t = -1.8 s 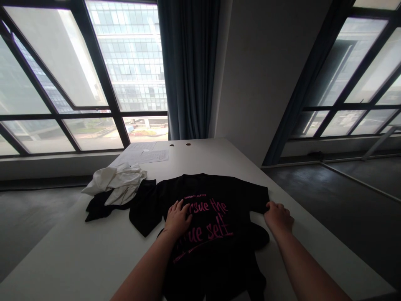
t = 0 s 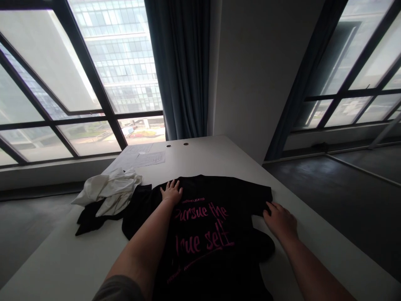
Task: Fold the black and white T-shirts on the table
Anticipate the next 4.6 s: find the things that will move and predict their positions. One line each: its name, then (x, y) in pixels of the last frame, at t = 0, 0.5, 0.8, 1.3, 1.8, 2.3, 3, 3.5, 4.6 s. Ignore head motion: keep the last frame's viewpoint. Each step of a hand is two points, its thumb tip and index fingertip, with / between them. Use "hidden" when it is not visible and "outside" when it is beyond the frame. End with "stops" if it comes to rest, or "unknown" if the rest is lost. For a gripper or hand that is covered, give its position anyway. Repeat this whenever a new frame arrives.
left hand: (182, 188)/(179, 181) (185, 193)/(180, 186) (190, 236)/(190, 218) (189, 236)/(189, 220) (188, 238)/(190, 221) (188, 238)/(190, 222) (188, 239)/(190, 222) (189, 239)/(190, 223) (193, 221)/(192, 207)
right hand: (267, 210)/(267, 203) (267, 205)/(264, 198) (267, 203)/(265, 196) (268, 207)/(266, 199) (264, 206)/(263, 198) (220, 204)/(215, 194) (223, 199)/(221, 194) (205, 196)/(201, 184) (217, 181)/(219, 176)

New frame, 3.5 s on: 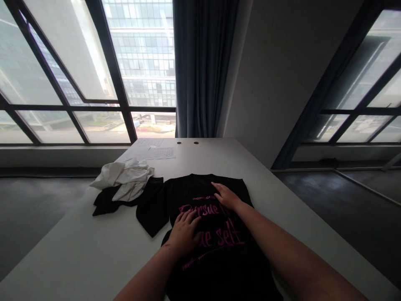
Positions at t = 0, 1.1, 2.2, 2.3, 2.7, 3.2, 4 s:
left hand: (201, 233)/(202, 217) (205, 216)/(203, 203) (199, 177)/(194, 172) (199, 177)/(194, 172) (199, 177)/(194, 172) (198, 176)/(194, 172) (195, 182)/(191, 177)
right hand: (216, 194)/(212, 182) (227, 181)/(228, 177) (228, 176)/(230, 172) (228, 176)/(230, 172) (237, 188)/(239, 180) (257, 210)/(254, 198) (264, 208)/(263, 208)

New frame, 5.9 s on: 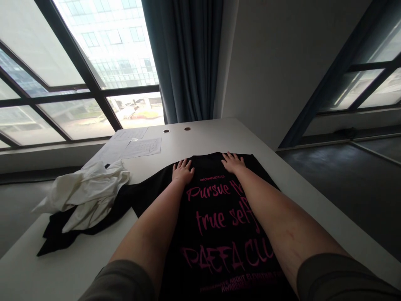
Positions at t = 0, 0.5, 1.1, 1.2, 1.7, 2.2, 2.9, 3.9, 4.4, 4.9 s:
black T-shirt with pink lettering: (224, 224) (224, 226) (224, 226) (225, 226) (223, 226) (224, 227) (223, 235) (231, 271) (236, 283) (235, 284)
right hand: (222, 160)/(223, 154) (235, 180)/(234, 170) (291, 172)/(297, 161) (280, 171)/(284, 160) (267, 170)/(271, 165) (279, 177)/(277, 169) (220, 185)/(223, 175) outside outside outside

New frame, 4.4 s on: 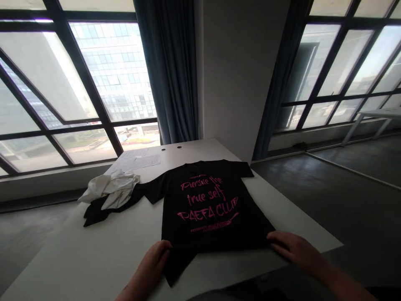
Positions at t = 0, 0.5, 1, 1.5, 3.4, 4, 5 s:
left hand: (168, 251)/(172, 250) (165, 279)/(170, 274) (160, 272)/(163, 285) (183, 261)/(191, 242) (179, 256)/(181, 240) (187, 228)/(183, 215) (192, 208)/(189, 198)
right hand: (273, 244)/(266, 240) (295, 256)/(282, 250) (304, 258)/(293, 259) unknown

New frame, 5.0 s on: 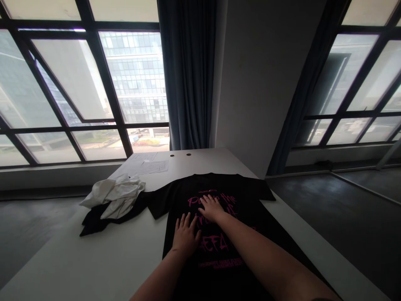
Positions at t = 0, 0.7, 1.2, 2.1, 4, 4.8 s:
right hand: (198, 207)/(200, 197) (191, 190)/(193, 184) (222, 186)/(225, 180) (249, 182)/(251, 179) (245, 180)/(251, 175) unknown

